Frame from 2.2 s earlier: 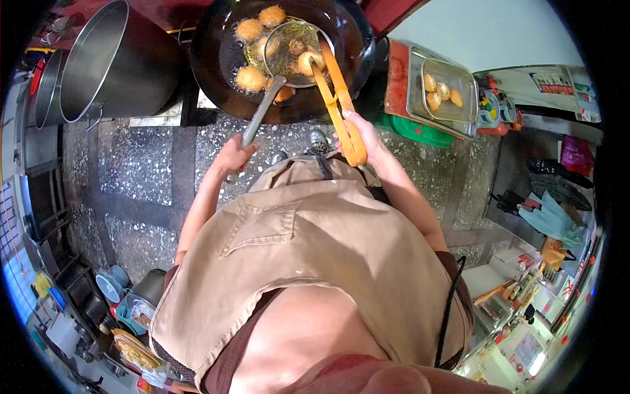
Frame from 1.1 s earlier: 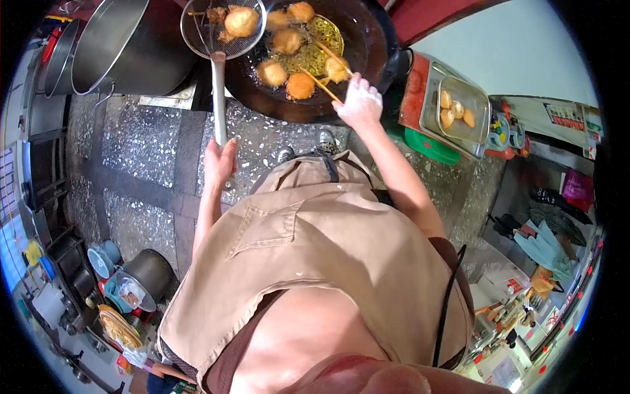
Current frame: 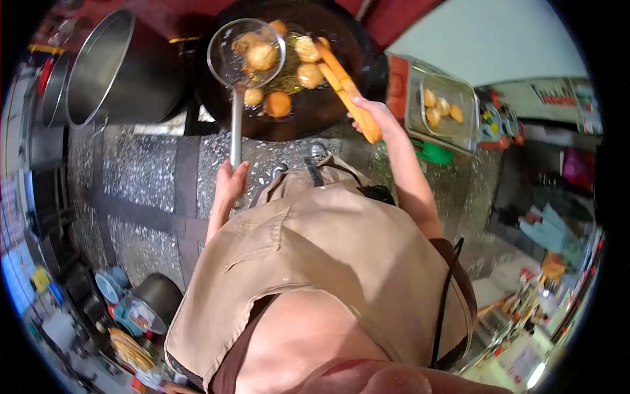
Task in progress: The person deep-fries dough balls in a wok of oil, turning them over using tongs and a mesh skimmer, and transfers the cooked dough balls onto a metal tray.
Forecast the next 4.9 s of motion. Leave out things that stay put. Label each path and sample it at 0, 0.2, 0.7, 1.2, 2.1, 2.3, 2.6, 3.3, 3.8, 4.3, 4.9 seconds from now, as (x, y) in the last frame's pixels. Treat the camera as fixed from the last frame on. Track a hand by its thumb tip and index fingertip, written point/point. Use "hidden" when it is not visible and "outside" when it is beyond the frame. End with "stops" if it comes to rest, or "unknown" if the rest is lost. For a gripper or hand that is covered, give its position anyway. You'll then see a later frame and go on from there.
metal mesh skimmer: (241, 79) (255, 82) (273, 77) (279, 70) (255, 80) (254, 83) (253, 80) (250, 77) stops
orange bamboo tongs: (346, 91) (349, 95) (427, 117) (454, 114) (372, 79) (344, 81) (335, 88) (330, 86) (317, 90) (303, 84) (292, 89)
golden fried dough ball: (261, 56) (279, 62) (293, 60) (294, 49) (277, 57) (277, 60) (276, 59) (272, 52) (265, 49) (267, 46) (258, 60)
golden fried dough ball: (307, 48) (315, 51) (427, 69) (469, 94) (459, 100) stops
left hand: (246, 163)/(242, 170) (253, 166)/(248, 172) (263, 162)/(258, 168) (278, 149)/(272, 158) (254, 163)/(250, 168) (252, 165)/(248, 170) (249, 162)/(246, 167) (252, 156)/(249, 160) stops
right hand: (354, 98)/(350, 108) (356, 103)/(350, 111) (433, 133)/(419, 132) (461, 114)/(447, 111) (386, 101)/(363, 102) (355, 106)/(340, 109) (343, 113)/(331, 118) (337, 109)/(326, 114) (331, 111)/(323, 118) (310, 110)/(320, 106) (296, 106)/(305, 105)

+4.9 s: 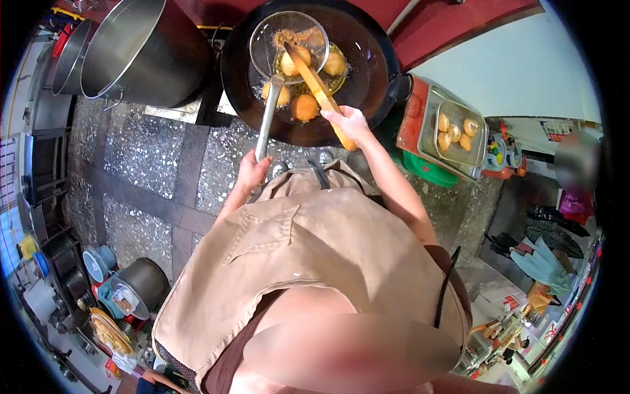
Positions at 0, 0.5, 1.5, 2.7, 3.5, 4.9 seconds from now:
metal mesh skimmer: (281, 71) (274, 72) (302, 90) stops
orange bamboo tongs: (321, 96) (360, 110) (377, 125) (381, 118) (345, 144) (339, 154)
golden fried dough ball: (294, 61) (324, 75) (324, 118) stops
left hand: (270, 158)/(266, 158) (268, 156)/(264, 158) (268, 161)/(259, 163) (265, 158)/(256, 159) (258, 138)/(249, 140) (255, 129)/(245, 132)
right hand: (324, 113)/(330, 113) (370, 133)/(375, 128) (391, 150)/(405, 131) (389, 148)/(419, 126) (327, 177)/(365, 166) (321, 183)/(359, 168)

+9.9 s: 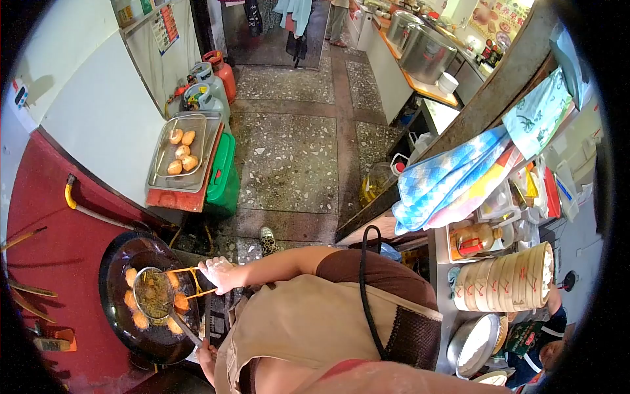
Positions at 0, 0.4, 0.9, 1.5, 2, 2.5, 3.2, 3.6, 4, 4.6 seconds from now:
metal mesh skimmer: (165, 307) (166, 307) (166, 307) (165, 307) (161, 311) (162, 312) (163, 312) (164, 311) (154, 324) (157, 348)
orange bamboo tongs: (192, 282) (192, 281) (192, 282) (192, 282) (184, 271) (169, 271) (170, 264) (170, 267) stops
golden fried dough ball: (181, 301) (181, 301) (181, 301) (181, 301) (181, 301) (181, 301) (181, 301) (162, 287) stops
left hand: (203, 338)/(205, 344) (203, 338)/(205, 344) (203, 338)/(205, 344) (205, 338)/(208, 348) (203, 335)/(210, 343) (206, 334)/(213, 344) (208, 335)/(212, 342) (210, 336)/(214, 343) (209, 341)/(215, 347) (211, 357)/(219, 361)
right hand: (221, 293)/(202, 262) (221, 292)/(202, 262) (220, 292)/(201, 262) (220, 293)/(202, 262) (207, 272)/(186, 242) (183, 265)/(174, 249) (181, 258)/(171, 242) (181, 259)/(171, 245) (181, 257)/(170, 246) (187, 253)/(171, 242)

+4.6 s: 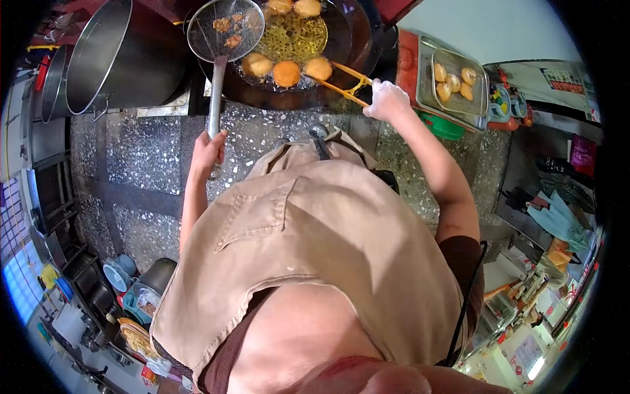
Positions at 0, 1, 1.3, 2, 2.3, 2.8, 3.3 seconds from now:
metal mesh skimmer: (222, 53) (287, 60) (295, 63) (289, 58) (293, 60) (278, 55) (258, 47)
golden fried dough ball: (317, 69) (329, 73) (338, 80) (333, 79) (336, 80) (322, 69) (322, 67)
left hand: (225, 131)/(220, 140) (260, 131)/(251, 146) (258, 123)/(248, 133) (245, 111)/(233, 120) (248, 117)/(236, 126) (254, 122)/(248, 135) (245, 120)/(243, 134)
right hand: (367, 109)/(379, 86) (365, 116)/(373, 102) (362, 121)/(368, 107) (353, 114)/(362, 100) (356, 117)/(363, 105) (364, 114)/(374, 95) (365, 114)/(379, 85)

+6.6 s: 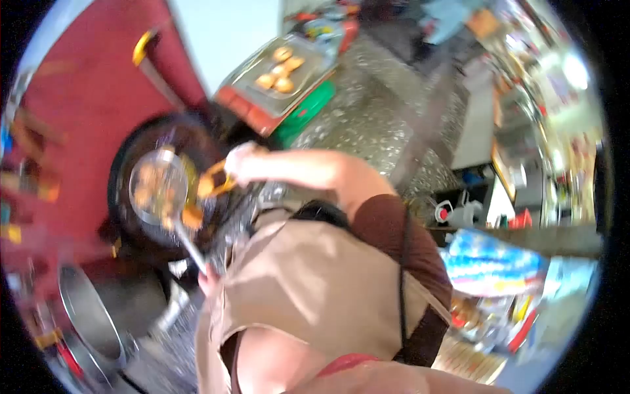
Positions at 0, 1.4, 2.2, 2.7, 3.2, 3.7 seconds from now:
metal mesh skimmer: (171, 210) (183, 211) (184, 207) (186, 207) (187, 213) (187, 213)
orange bamboo tongs: (222, 177) (220, 177) (219, 144) (289, 99) (281, 93) (277, 88)
left hand: (205, 263)/(209, 268) (205, 266)/(209, 276) (209, 267)/(213, 276) (214, 270)/(217, 277) (219, 273)/(222, 281) (220, 271)/(224, 280)
right hand: (247, 182)/(243, 173) (245, 178)/(239, 161) (247, 158)/(248, 124) (293, 96)/(289, 111) (282, 95)/(284, 106) (275, 85)/(273, 96)

